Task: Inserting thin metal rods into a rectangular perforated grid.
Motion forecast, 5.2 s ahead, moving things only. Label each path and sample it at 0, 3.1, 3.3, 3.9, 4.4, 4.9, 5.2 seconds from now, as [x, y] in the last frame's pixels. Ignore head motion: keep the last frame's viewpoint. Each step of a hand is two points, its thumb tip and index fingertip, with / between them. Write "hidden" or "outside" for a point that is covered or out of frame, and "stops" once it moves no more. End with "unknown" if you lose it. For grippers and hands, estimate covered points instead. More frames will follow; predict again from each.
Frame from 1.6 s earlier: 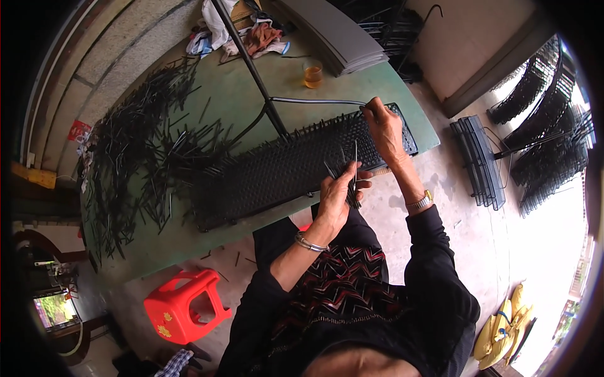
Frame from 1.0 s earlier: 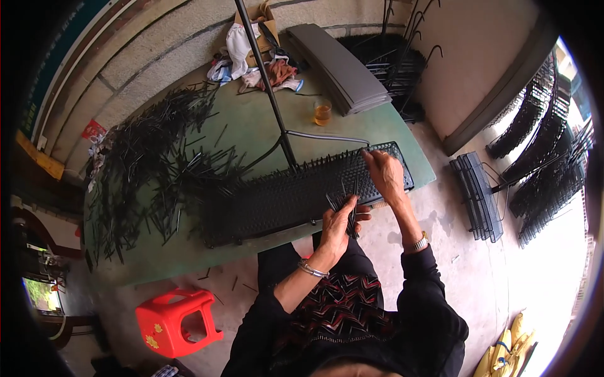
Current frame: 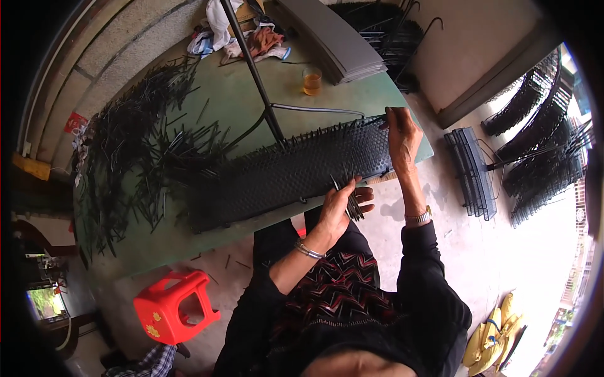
small bundle of thin black rods: [349, 201] [367, 40] [341, 137] [347, 196] [346, 191] [348, 183] [349, 197]
thin black rod: hidden hidden [366, 107] [386, 118] [367, 117] hidden hidden
thin black rod: hidden hidden hidden hidden hidden [362, 165] [381, 122]
left hand: [352, 178]/[361, 179] [378, 62]/[395, 94] [361, 125]/[372, 140] [351, 175]/[363, 181] [355, 177]/[366, 185] [362, 174]/[373, 183] [354, 176]/[364, 180]
right hand: [389, 112]/[391, 114] [386, 128]/[378, 128] [397, 119]/[380, 112] [402, 112]/[402, 110] [372, 116]/[372, 113] [366, 150]/[366, 152] [401, 114]/[400, 113]

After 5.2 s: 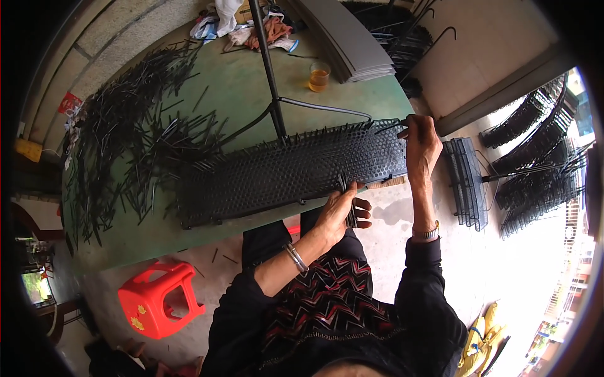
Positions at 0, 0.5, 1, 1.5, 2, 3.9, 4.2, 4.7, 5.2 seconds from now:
small bundle of thin black rods: [348, 202] [349, 182] [354, 182] [348, 183] [350, 183] [358, 182] [361, 175] [353, 197] [358, 184]
thin black rod: [389, 127] [376, 122] hidden hidden hidden hidden hidden hidden hidden
thin black rod: hidden hidden [365, 168] [391, 134] [379, 120] hidden hidden hidden hidden
thin black rod: hidden hidden hidden hidden hidden hidden hidden [394, 141] [391, 121]
left hand: [356, 181]/[365, 186] [359, 175]/[366, 182] [369, 175]/[376, 185] [362, 175]/[365, 187] [365, 174]/[373, 179] [366, 176]/[372, 187] [369, 171]/[377, 178] [360, 177]/[371, 185] [367, 182]/[375, 190]
right hand: [410, 121]/[409, 120] [383, 121]/[384, 119] [373, 161]/[372, 162] [409, 123]/[409, 123] [383, 119]/[384, 117] [402, 120]/[403, 118] [390, 122]/[391, 120] [411, 130]/[413, 130] [399, 118]/[400, 115]

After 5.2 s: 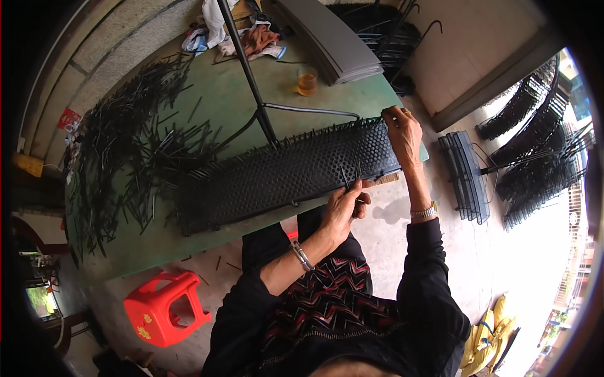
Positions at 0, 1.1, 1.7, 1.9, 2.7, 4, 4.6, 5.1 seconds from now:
small bundle of thin black rods: [351, 183] [351, 186] [356, 174] [358, 175] [353, 181] [366, 182] [366, 181] [369, 176]
thin black rod: [380, 118] [392, 114] [382, 119] hidden hidden hidden hidden hidden
thin black rod: hidden hidden hidden [365, 166] [395, 114] [399, 117] [397, 117] [392, 120]
left hand: [360, 181]/[369, 188] [362, 180]/[368, 188] [362, 170]/[373, 183] [366, 171]/[376, 184] [357, 182]/[367, 189] [369, 183]/[381, 195] [371, 184]/[383, 195] [375, 181]/[385, 188]
right hand: [388, 114]/[390, 111] [405, 105]/[407, 105] [390, 119]/[397, 117] [371, 163]/[371, 161] [407, 107]/[408, 107] [413, 107]/[414, 108] [409, 108]/[411, 108] [396, 120]/[402, 118]

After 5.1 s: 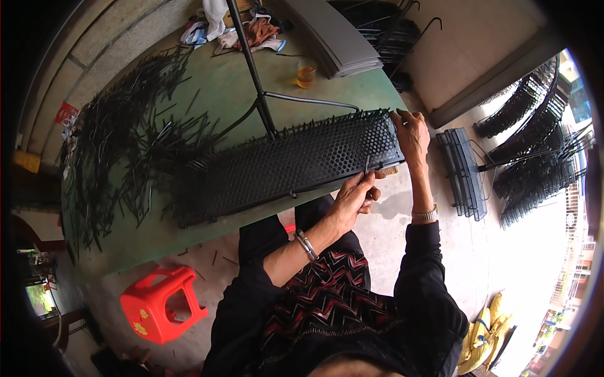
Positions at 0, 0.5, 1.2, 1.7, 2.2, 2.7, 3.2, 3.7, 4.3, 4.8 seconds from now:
left hand: [373, 173]/[383, 180] [371, 179]/[376, 181] [305, 195]/[317, 196] [248, 209]/[262, 208] [150, 206]/[153, 199] [175, 175]/[176, 133] [176, 164]/[178, 132] [178, 166]/[177, 137] [178, 164]/[176, 132] [173, 160]/[170, 148]
right hand: [394, 113]/[400, 112] [415, 115]/[414, 113] [405, 105]/[406, 102] [397, 108]/[401, 107] [351, 139]/[348, 132] [339, 150]/[335, 142] [341, 150]/[339, 142] [339, 148]/[337, 139] [340, 148]/[338, 139] [292, 151]/[283, 145]

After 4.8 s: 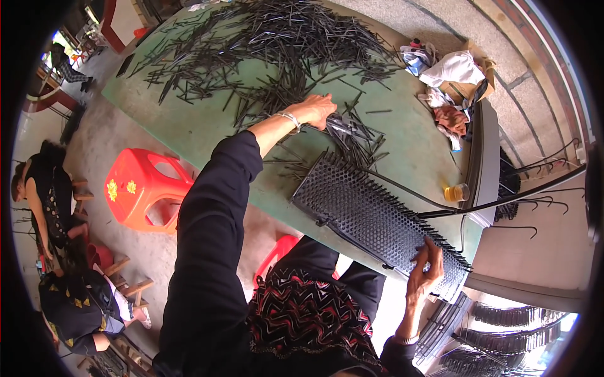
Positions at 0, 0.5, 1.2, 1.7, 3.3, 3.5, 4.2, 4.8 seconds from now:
large bundle of thin black rods: [335, 124] [297, 111] [306, 107] [302, 109] [270, 123] [271, 125] [251, 122] [259, 133]
left hand: [318, 126]/[325, 113] [316, 86]/[316, 87] [338, 129]/[326, 101] [332, 126]/[326, 121] [306, 133]/[297, 124] [304, 132]/[298, 123] [285, 112]/[288, 114] [288, 134]/[283, 132]
right hand: [426, 248]/[425, 238] [332, 123]/[338, 114] [343, 77]/[333, 81] [347, 63]/[333, 74] [296, 128]/[310, 128] [296, 136]/[304, 138] [305, 117]/[313, 117] [324, 129]/[318, 132]

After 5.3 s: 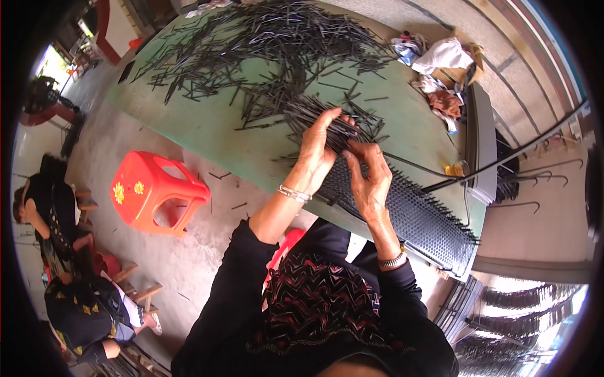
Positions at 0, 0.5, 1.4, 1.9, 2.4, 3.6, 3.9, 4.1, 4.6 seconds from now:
large bundle of thin black rods: [326, 124] [399, 189] [426, 263] [430, 262] stops
thin black rod: hidden [424, 225] [476, 262] [475, 248] [478, 243] hidden hidden hidden hidden
thin black rod: hidden hidden hidden hidden hidden [470, 261] [480, 251] [478, 250] [476, 247]
left hand: [336, 109]/[339, 114] [414, 181]/[415, 187] [436, 268]/[433, 271] [439, 269]/[432, 274] [442, 269]/[434, 276] [443, 264]/[439, 267] stops
right hand: [349, 154]/[353, 144] [438, 239]/[435, 235] [487, 275]/[486, 273] [483, 252]/[482, 254] [482, 245]/[482, 248] [481, 264]/[480, 264] [488, 256]/[489, 257] [487, 255]/[487, 255] [465, 254]/[463, 255]

